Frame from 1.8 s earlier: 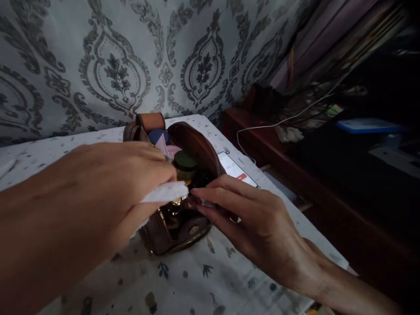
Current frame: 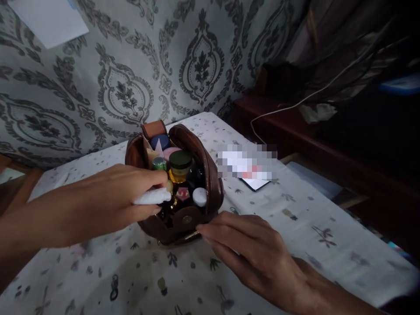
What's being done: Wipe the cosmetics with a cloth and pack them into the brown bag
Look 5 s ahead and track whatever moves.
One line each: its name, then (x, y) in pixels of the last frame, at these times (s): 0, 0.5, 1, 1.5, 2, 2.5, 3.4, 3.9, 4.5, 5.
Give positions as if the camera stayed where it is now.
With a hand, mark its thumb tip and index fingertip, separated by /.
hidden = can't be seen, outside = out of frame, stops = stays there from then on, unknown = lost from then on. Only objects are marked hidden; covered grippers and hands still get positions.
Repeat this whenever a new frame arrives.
white cloth: (152, 197) (163, 196) (160, 197) (167, 192) (166, 191) (164, 192) (71, 226) (67, 245) (64, 254) (60, 264)
white tube with black cap: (56, 188) (56, 188) (56, 188) (56, 188) (56, 188) (56, 188) (56, 188) (56, 188) (56, 185) (95, 205)
small gold-capped bottle: hidden hidden (172, 210) (172, 210) (171, 210) (177, 208) (181, 207) stops
left hand: (155, 205)/(158, 199) (161, 200)/(177, 189) (157, 207)/(176, 189) (154, 198)/(167, 198) (151, 197)/(163, 197) (158, 198)/(158, 201) (84, 207)/(96, 201) (66, 217)/(78, 216) (49, 192)/(34, 207) (72, 229)/(81, 226)
right hand: (212, 233)/(199, 234) (208, 224)/(192, 218) (183, 234)/(177, 235) (183, 229)/(171, 230) (168, 211)/(159, 207) (174, 211)/(169, 206) (175, 230)/(164, 216) (138, 281)/(136, 294) (132, 281)/(125, 285) (122, 288)/(116, 267)

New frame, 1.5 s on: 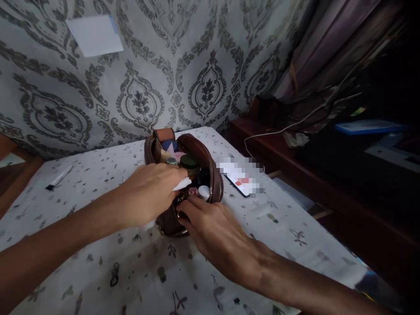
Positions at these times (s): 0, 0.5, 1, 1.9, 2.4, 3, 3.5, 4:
white cloth: (182, 184) (180, 183) (179, 184) (98, 204) (74, 229) (75, 234) (76, 240) (124, 260)
white tube with black cap: (59, 179) (59, 179) (59, 179) (59, 179) (59, 179) (62, 174) (101, 195) (142, 226)
small gold-capped bottle: (180, 202) (187, 196) (188, 198) stops
left hand: (171, 188)/(181, 189) (168, 187)/(177, 188) (174, 188)/(173, 190) (114, 188)/(117, 187) (78, 202)/(86, 203) (61, 178)/(46, 189) (92, 209)/(94, 210) (132, 246)/(127, 230)
right hand: (190, 216)/(180, 217) (188, 194)/(179, 192) (189, 198)/(184, 195) (192, 209)/(184, 198) (148, 259)/(144, 272) (137, 265)/(129, 269) (132, 265)/(125, 248) (137, 259)/(133, 253)

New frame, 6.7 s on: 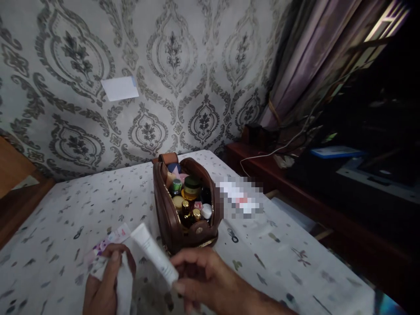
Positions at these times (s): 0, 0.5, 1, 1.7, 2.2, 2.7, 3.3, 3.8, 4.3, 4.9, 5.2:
white cloth: (122, 280) (132, 294) (144, 312) (114, 289) (135, 293) (132, 288) (138, 287) (141, 286) (121, 262) (106, 244) (115, 263)
white tube with black cap: (155, 254) (143, 274) (143, 279) (142, 287) (130, 256) (185, 189) (186, 170) (181, 170) hidden hidden hidden
pink cartoon tube: (108, 242) (108, 242) (108, 242) (108, 242) (108, 242) (108, 242) (108, 242) (108, 242) (108, 242) (117, 241) (132, 252)
right hand: (169, 291)/(163, 281) (154, 314)/(151, 301) (149, 302)/(152, 298) (159, 309)/(159, 305) (134, 303)/(144, 293) (194, 205)/(194, 203) (195, 168)/(190, 167) (191, 170)/(188, 172) (158, 217)/(155, 217) (127, 270)/(129, 254) (129, 264)/(127, 252)

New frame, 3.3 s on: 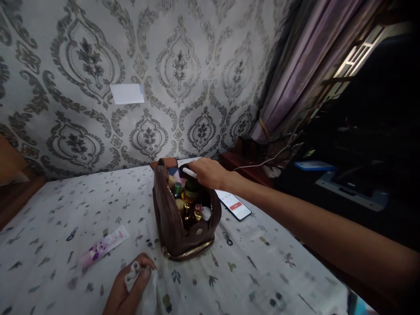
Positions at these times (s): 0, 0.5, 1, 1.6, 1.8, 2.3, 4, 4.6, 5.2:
white cloth: (142, 284) (144, 284) (122, 262) (104, 245) (115, 263) (118, 285) (154, 284) (128, 257) (100, 246)
pink cartoon tube: (105, 246) (105, 246) (105, 246) (116, 243) (132, 254) (135, 281) (139, 255) (135, 302) (119, 293)
right hand: (197, 173)/(191, 172) (192, 175)/(189, 176) (166, 216)/(161, 216) (127, 271)/(128, 256) (130, 264)/(126, 253) (141, 264)/(126, 271) (148, 255)/(141, 263) (138, 266)/(122, 283) (124, 299)/(124, 284)

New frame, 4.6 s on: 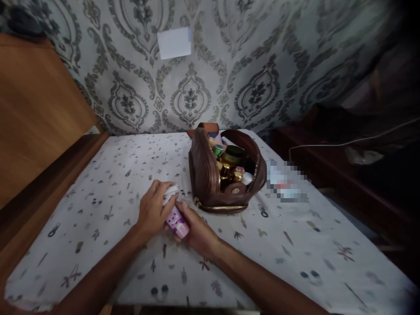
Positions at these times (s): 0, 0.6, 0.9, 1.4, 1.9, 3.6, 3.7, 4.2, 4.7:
white cloth: (170, 194) (151, 180) (154, 189) (159, 200) (167, 202) (163, 205) (166, 205) (170, 210) (168, 206)
pink cartoon tube: (176, 221) (163, 211) (174, 199) (176, 196) (181, 193) (194, 199) (197, 199) (244, 112) (224, 130)
left hand: (173, 193)/(174, 186) (155, 178)/(158, 178) (169, 184)/(162, 180) (158, 180)/(162, 187) (181, 197)/(176, 195) (177, 210)/(170, 212) (178, 207)/(172, 211) (185, 206)/(186, 208) (184, 202)/(184, 209)
right hand: (179, 199)/(165, 209) (168, 215)/(167, 210) (171, 220)/(176, 199) (173, 217)/(173, 201) (188, 198)/(174, 209) (183, 212)/(184, 209) (186, 211)/(184, 207) (238, 121)/(237, 123) (225, 137)/(227, 132)

